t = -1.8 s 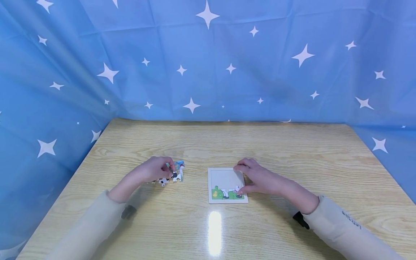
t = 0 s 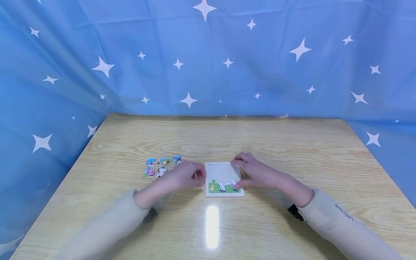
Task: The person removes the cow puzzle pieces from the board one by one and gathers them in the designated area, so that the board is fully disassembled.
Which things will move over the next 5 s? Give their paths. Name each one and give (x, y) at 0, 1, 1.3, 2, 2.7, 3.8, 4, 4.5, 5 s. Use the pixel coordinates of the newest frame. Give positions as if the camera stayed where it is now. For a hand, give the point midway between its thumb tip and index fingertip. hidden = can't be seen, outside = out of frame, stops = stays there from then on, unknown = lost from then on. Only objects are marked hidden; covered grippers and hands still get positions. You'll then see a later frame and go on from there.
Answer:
green puzzle piece with yellow chick: (214, 188) (214, 188) (215, 187) (214, 187) (215, 187) (214, 188) (213, 189) (207, 188) (199, 189)
left hand: (207, 182) (218, 189) (218, 190) (218, 190) (217, 190) (217, 184) (216, 182) (210, 181) (203, 182)
right hand: (237, 176) (236, 176) (236, 176) (236, 186) stops

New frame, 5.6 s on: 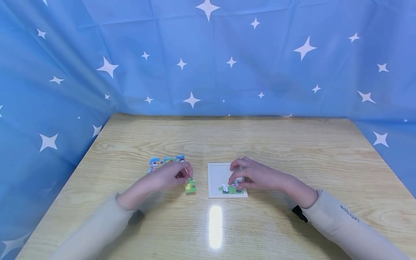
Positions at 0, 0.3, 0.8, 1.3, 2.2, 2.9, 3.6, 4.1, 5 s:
green puzzle piece with yellow chick: (190, 187) (183, 187) (172, 187) (161, 186) (150, 186) stops
left hand: (193, 181) (187, 181) (176, 181) (166, 182) (155, 181) (152, 182) (159, 177) (173, 179) (200, 182)

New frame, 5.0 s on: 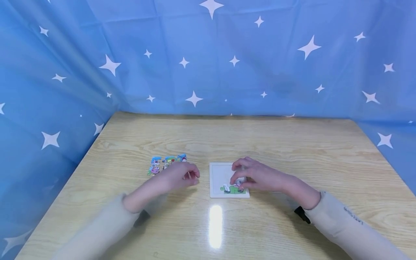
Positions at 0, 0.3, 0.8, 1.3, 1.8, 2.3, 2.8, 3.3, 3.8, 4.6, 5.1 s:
puzzle piece with cow front legs and grass: (229, 189) (229, 189) (229, 189) (229, 189) (229, 189) (229, 189) (229, 189) (230, 189) (229, 190) (218, 188) (209, 187)
left hand: (202, 182) (209, 184) (219, 188) (222, 189) (226, 190) (228, 193) (227, 193) (229, 189) (230, 187) (221, 183) (210, 183)

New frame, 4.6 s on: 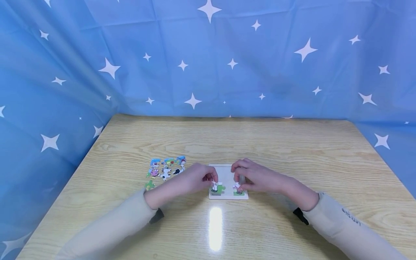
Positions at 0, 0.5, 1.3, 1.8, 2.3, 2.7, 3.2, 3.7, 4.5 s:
puzzle piece with cow front legs and grass: (217, 189) (208, 188) (196, 189) (185, 186) (176, 185) (171, 186) (165, 188) stops
left hand: (220, 185) (209, 184) (197, 187) (186, 184) (178, 183) (173, 184) (167, 185) (165, 186) (167, 183)

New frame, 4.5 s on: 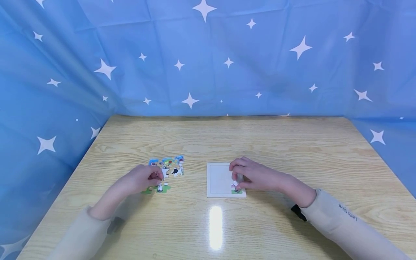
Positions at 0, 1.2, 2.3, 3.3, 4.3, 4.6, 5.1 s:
left hand: (165, 183) (193, 185) (224, 186) (236, 188) (237, 191) (240, 188) (239, 185)
right hand: (241, 186) (240, 177) stops

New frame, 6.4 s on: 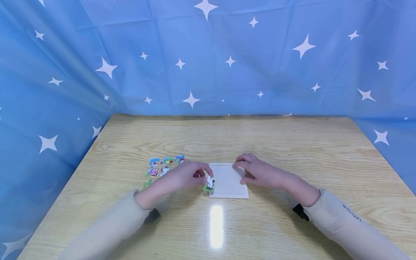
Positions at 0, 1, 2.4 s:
corner puzzle piece with cow hind legs: (209, 184) (189, 184) (179, 185)
left hand: (213, 180) (195, 181) (184, 182)

